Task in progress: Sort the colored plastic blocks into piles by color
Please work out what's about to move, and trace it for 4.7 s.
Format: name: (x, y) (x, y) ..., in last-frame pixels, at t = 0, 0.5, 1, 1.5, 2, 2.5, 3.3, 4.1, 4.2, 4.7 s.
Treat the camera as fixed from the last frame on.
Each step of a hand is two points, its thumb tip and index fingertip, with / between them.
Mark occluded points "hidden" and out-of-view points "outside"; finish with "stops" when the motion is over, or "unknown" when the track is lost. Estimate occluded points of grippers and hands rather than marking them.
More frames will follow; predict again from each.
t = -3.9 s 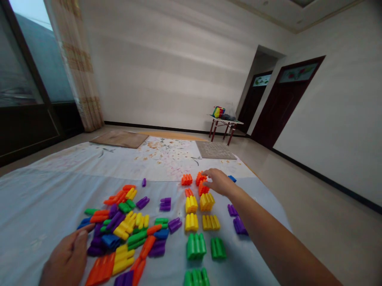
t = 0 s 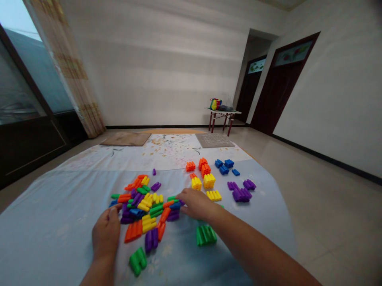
small blue block: (175, 205) (166, 204) (164, 200) (159, 204) (154, 209) (169, 199) stops
blue block: (137, 212) (137, 212) (137, 212) (138, 215) (141, 222) (144, 229) (149, 225) (159, 212) (161, 211) (166, 211)
right hand: (183, 209)/(176, 201) (173, 206)/(171, 206) (166, 202)/(171, 203) (139, 214)/(138, 209) (157, 208)/(153, 206) (151, 227)/(137, 227) (151, 230)/(144, 219) (159, 222)/(158, 209) (159, 223)/(160, 208) (163, 208)/(160, 201)

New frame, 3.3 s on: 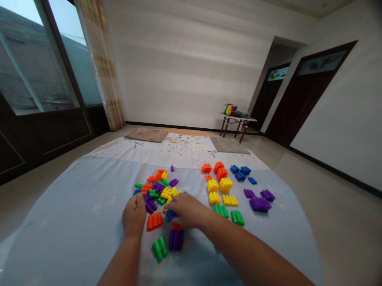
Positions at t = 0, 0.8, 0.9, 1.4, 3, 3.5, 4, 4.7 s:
blue block: (171, 214) (180, 205) (181, 204) (186, 205) (239, 162) (241, 169) (244, 169) (249, 170)
purple block: (176, 240) (176, 240) (176, 240) (176, 240) (176, 240) (176, 240) (176, 240) (173, 228)
right hand: (172, 220)/(166, 209) (179, 214)/(178, 202) (179, 215)/(179, 202) (183, 202)/(180, 195) (239, 169)/(234, 160) (246, 175)/(237, 169) (239, 174)/(230, 166) (171, 239)/(173, 222)

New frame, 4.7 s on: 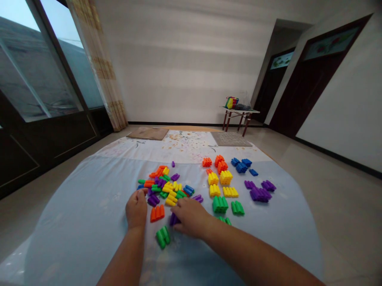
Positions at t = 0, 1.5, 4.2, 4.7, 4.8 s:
purple block: (175, 219) (182, 199) (266, 181) (269, 183) (269, 183)
right hand: (173, 229)/(174, 213) (183, 203)/(182, 198) (273, 185)/(268, 178) (257, 178)/(250, 170) (234, 186)/(228, 178)

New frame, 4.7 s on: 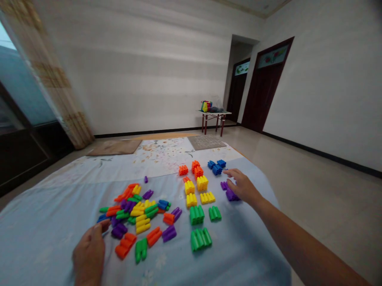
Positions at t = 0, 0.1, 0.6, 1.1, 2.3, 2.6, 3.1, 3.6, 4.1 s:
short orange block: (169, 218) (169, 218) (158, 228) (145, 241) (147, 241) (147, 241) (146, 245) (148, 228) (145, 236)
green block: (141, 249) (141, 249) (141, 249) (133, 260) stops
left hand: (97, 227)/(105, 224) (97, 228)/(105, 224) (97, 229)/(107, 225) (98, 230)/(108, 226) (139, 204)/(142, 200) (106, 211)/(115, 208) (105, 226)/(113, 220) (95, 232)/(106, 226) (99, 233)/(110, 229)
right hand: (228, 180)/(221, 173) (206, 195)/(200, 188) (152, 234)/(160, 205) (136, 259)/(139, 228) outside/(126, 285) outside (151, 266)/(136, 260) (153, 259)/(139, 249) (156, 259)/(141, 252)

